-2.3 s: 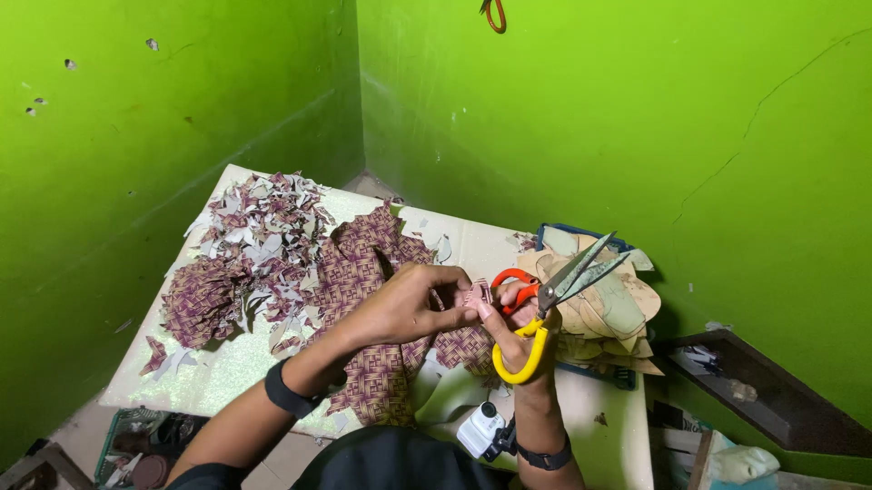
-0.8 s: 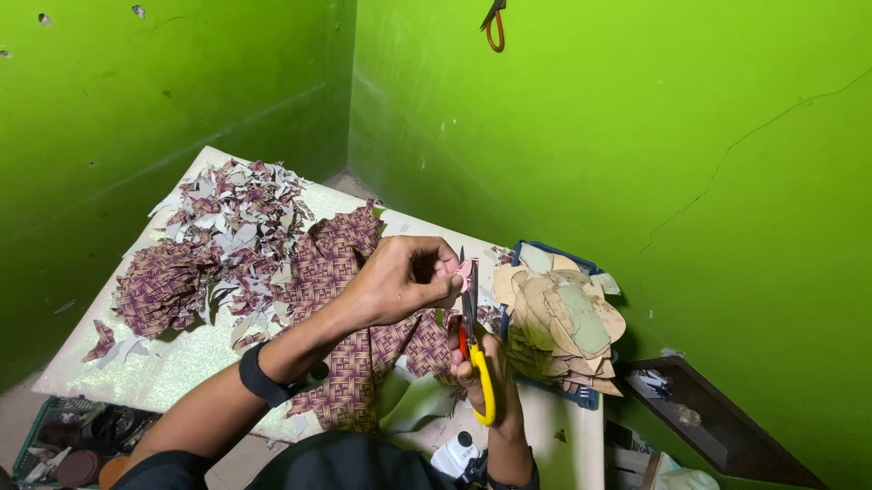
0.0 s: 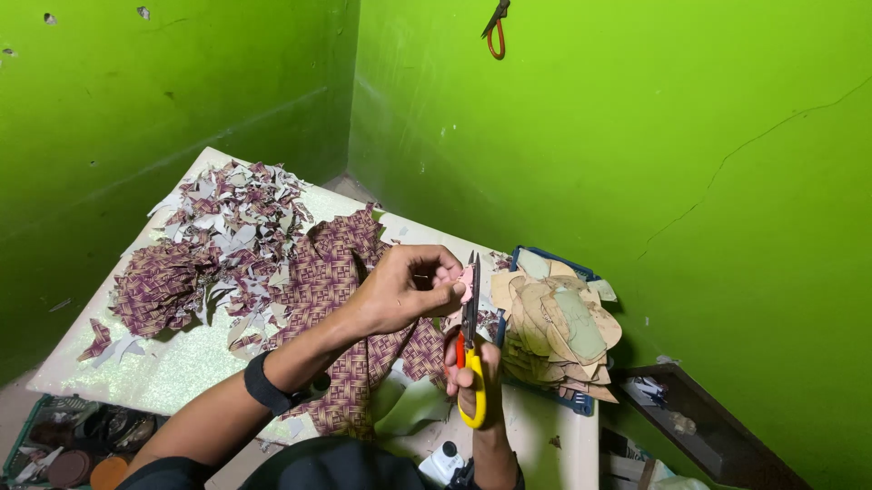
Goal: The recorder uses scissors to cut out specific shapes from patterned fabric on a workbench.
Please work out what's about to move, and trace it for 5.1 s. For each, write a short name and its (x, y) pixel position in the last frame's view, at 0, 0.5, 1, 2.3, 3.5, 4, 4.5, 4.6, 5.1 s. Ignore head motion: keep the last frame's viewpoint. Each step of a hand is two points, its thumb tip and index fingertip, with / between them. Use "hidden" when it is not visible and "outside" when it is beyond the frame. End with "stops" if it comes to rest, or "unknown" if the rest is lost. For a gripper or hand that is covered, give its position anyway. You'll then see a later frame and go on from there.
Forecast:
scissors with yellow and red handles: (470, 340) (465, 336) (438, 322) (351, 334) (285, 346) (286, 341) (300, 347) stops
small pink template: (458, 282) (457, 282) (398, 255) (291, 292) (251, 232) (236, 223) (227, 226) (229, 225) (235, 227)
small patterned fabric cutout: (465, 286) (459, 288) hidden (290, 295) (257, 237) (239, 222) (226, 221) (227, 220) (234, 222)
left hand: (461, 287)/(456, 284) (447, 292)/(452, 278) (397, 255)/(407, 242) (288, 306)/(295, 285) (255, 242)/(256, 222) (243, 240)/(244, 217) (234, 241)/(238, 218) (235, 245)/(239, 218) (240, 249)/(244, 226)
right hand: (460, 373)/(450, 360) (462, 378)/(446, 356) (431, 348)/(415, 335) (314, 317)/(328, 320) (235, 360)/(286, 345) (241, 370)/(285, 349) (259, 361)/(297, 363) (255, 375)/(297, 364) (251, 376)/(302, 358)

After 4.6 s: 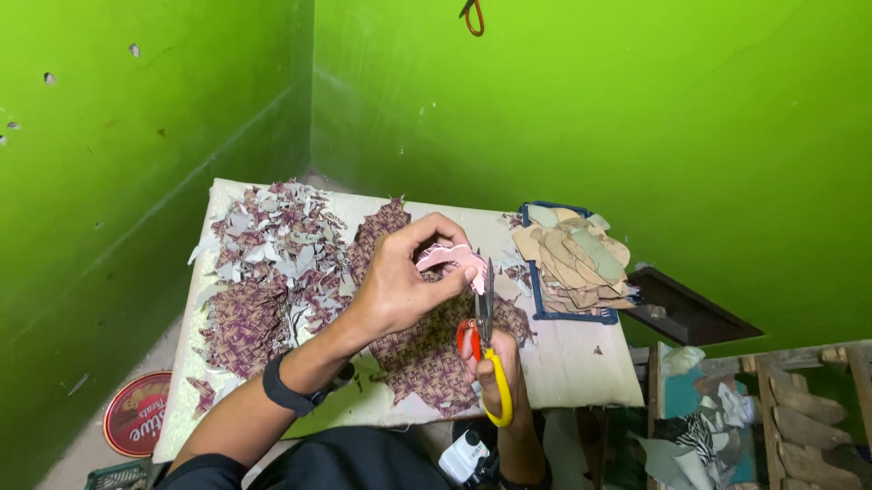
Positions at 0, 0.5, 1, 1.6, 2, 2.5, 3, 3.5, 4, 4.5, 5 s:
scissors with yellow and red handles: (486, 340) (487, 340) (486, 337) (475, 310) (455, 341) (453, 355) (472, 355) stops
small pink template: (455, 257) (459, 258) (461, 264) (425, 265) (374, 317) (394, 340) (437, 346) (358, 345) hidden hidden hidden
small patterned fabric cutout: (451, 253) (456, 254) (458, 259) hidden hidden hidden (434, 344) (368, 335) (299, 308) (256, 271) hidden
left hand: (469, 273)/(463, 250) (474, 275)/(467, 255) (476, 275)/(469, 256) (421, 272)/(420, 262) (369, 322)/(366, 304) (392, 344)/(387, 341) (434, 351)/(420, 357) (361, 335)/(363, 332) (292, 312)/(294, 310) (250, 278)/(238, 280) (267, 280)/(259, 287)
right hand: (488, 371)/(466, 358) (488, 373)/(467, 352) (493, 376)/(462, 352) (454, 313)/(462, 319) (454, 359)/(471, 334) (471, 360)/(469, 350) (441, 347)/(432, 341) (414, 314)/(403, 308) (314, 303)/(309, 301) (276, 278)/(277, 276) (301, 252)/(293, 277)

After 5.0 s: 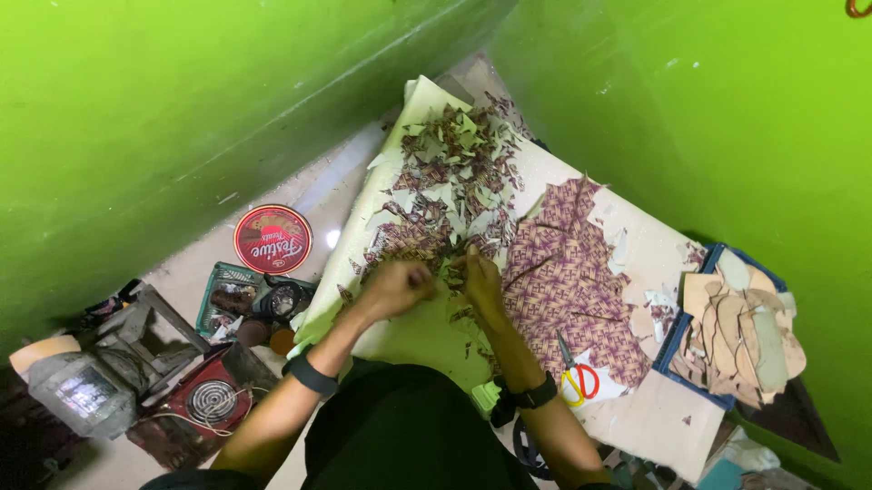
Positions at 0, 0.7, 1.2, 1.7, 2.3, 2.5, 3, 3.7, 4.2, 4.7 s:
scissors with yellow and red handles: (572, 372) (572, 372) (572, 372) (562, 385) (622, 423) (628, 424) (619, 416) (618, 400) (684, 385) outside
small pink template: hidden (517, 397) (579, 457) (573, 455) (586, 430) (595, 432) hidden hidden hidden hidden
purple patterned fabric sheet: (565, 282) (565, 282) (565, 282) (565, 282) (565, 282) (565, 282) (545, 306) (593, 308) (604, 335) (674, 348)
left hand: (439, 281)/(428, 278) (516, 395)/(514, 390) (569, 459)/(564, 450) (568, 460)/(554, 439) (581, 429)/(581, 418) (597, 435)/(594, 419) (518, 384)/(530, 380) (695, 366)/(686, 362) (674, 409)/(698, 383) (616, 261)/(614, 259)
right hand: (471, 248)/(453, 265) (527, 355)/(518, 364) (599, 436)/(601, 433) (579, 403)/(581, 394) (599, 436)/(600, 430) (598, 434)/(600, 431) (600, 429)/(603, 419) (584, 405)/(624, 394) (684, 375)/(692, 373) (828, 433)/(850, 429)

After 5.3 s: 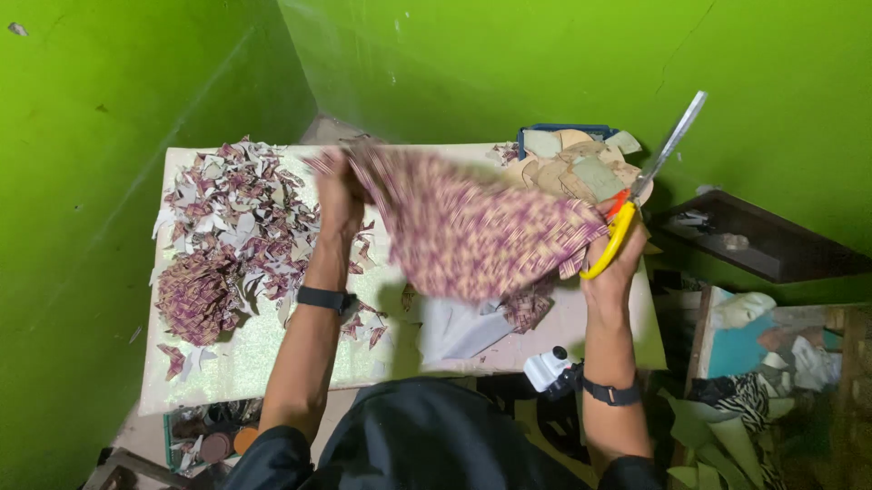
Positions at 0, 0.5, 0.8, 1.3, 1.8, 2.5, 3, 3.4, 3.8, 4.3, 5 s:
scissors with yellow and red handles: (632, 199) (566, 218) (492, 256) (526, 275) (543, 296) (571, 212) (540, 235) (496, 243) (441, 271) (455, 260) (420, 235)
purple patterned fabric sheet: (470, 229) (437, 233) (423, 238) (423, 245) (437, 261) (425, 232) (432, 252) (452, 256) (445, 263) (441, 246) (435, 248)
left hand: (339, 152)/(356, 156) (343, 231)/(352, 218) (414, 245)/(442, 243) (339, 261)/(383, 260) (358, 266)/(321, 271) (280, 197)/(291, 210) (281, 268)/(312, 276) (366, 278)/(332, 283) (355, 255)/(350, 265) (335, 273)/(336, 273) (329, 271)/(343, 270)
right hand: (592, 219)/(611, 204) (567, 243)/(572, 227) (515, 237)/(491, 250) (497, 311)/(513, 287) (524, 330)/(536, 308) (543, 224)/(560, 214) (536, 260)/(549, 245) (473, 255)/(487, 251) (426, 296)/(436, 282) (436, 283)/(445, 274) (406, 262)/(411, 246)

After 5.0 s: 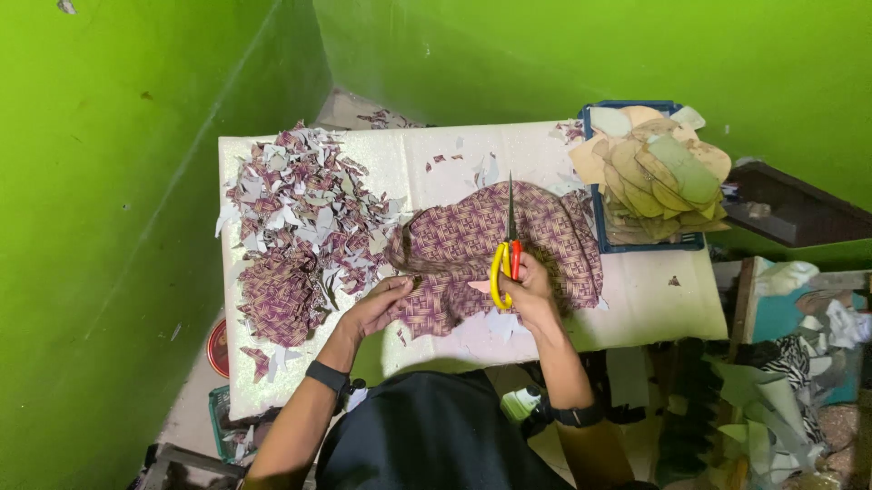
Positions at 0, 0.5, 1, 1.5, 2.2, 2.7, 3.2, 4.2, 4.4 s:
scissors with yellow and red handles: (510, 248) (478, 252) (457, 263) (454, 256) (460, 250) (483, 251) (478, 255) (509, 257) (509, 258)
small pink template: (481, 286) (453, 280) (434, 289) (431, 283) (433, 278) (443, 274) (441, 267) (444, 282) (445, 281)
purple patterned fabric sheet: (490, 248) (506, 249) (518, 252) (520, 253) (530, 257) (534, 260) (537, 258) (544, 261) (545, 260)
left hand: (409, 287)/(415, 283) (423, 275)/(435, 269) (415, 270)/(431, 267) (430, 292)/(436, 268) (435, 283)/(444, 265) (437, 286)/(445, 271) (439, 274)/(439, 264) (445, 287)/(450, 284) (449, 285)/(454, 277)
right hand: (497, 275)/(500, 259) (472, 283)/(473, 262) (458, 293)/(461, 270) (453, 291)/(456, 260) (455, 284)/(459, 260) (460, 272)/(472, 262) (461, 273)/(470, 268) (469, 274)/(491, 264) (469, 277)/(490, 266)

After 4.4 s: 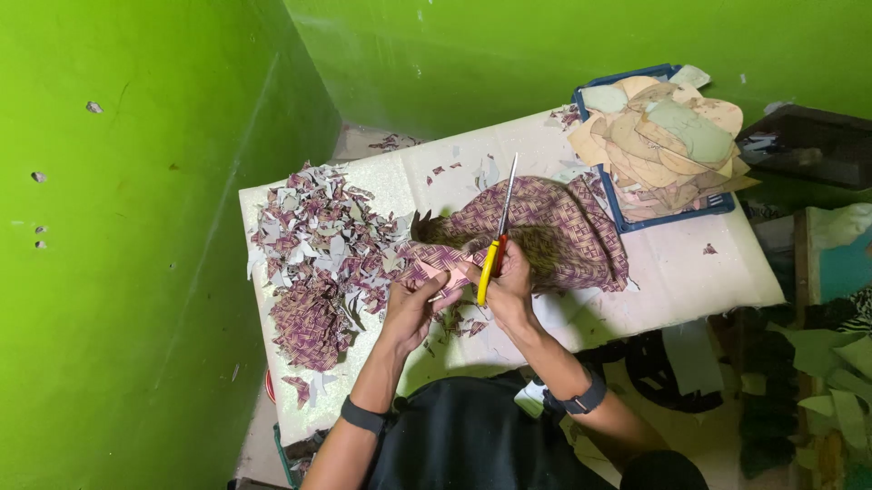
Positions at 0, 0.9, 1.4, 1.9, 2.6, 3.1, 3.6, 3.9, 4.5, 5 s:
scissors with yellow and red handles: (499, 241) (503, 250) (520, 288) (539, 309) (588, 295) (602, 291) (594, 291) (600, 293) stops
small pink template: (440, 274) (441, 281) (448, 264) (492, 239) (573, 249) (588, 245) (577, 252) (576, 251) (570, 253) (567, 248)
purple patterned fabric sheet: (531, 235) (531, 238) (540, 245) (564, 237) (621, 237) (624, 233) (601, 242) (602, 244) (592, 240) (589, 239)
left hand: (442, 276)/(446, 268) (449, 284)/(448, 266) (455, 269)/(452, 248) (497, 241)/(491, 225) (581, 250)/(571, 241) (595, 249)/(580, 234) (581, 257)/(564, 243) (582, 253)/(568, 236) (575, 256)/(564, 243) (572, 252)/(561, 233)
right hand: (463, 266)/(482, 252) (473, 274)/(490, 265) (505, 297)/(512, 300) (535, 324)/(531, 337) (588, 299)/(574, 315) (604, 295)/(598, 322) (610, 300)/(583, 319) (611, 302)/(593, 325) (615, 296)/(598, 323) (618, 300)/(600, 323)

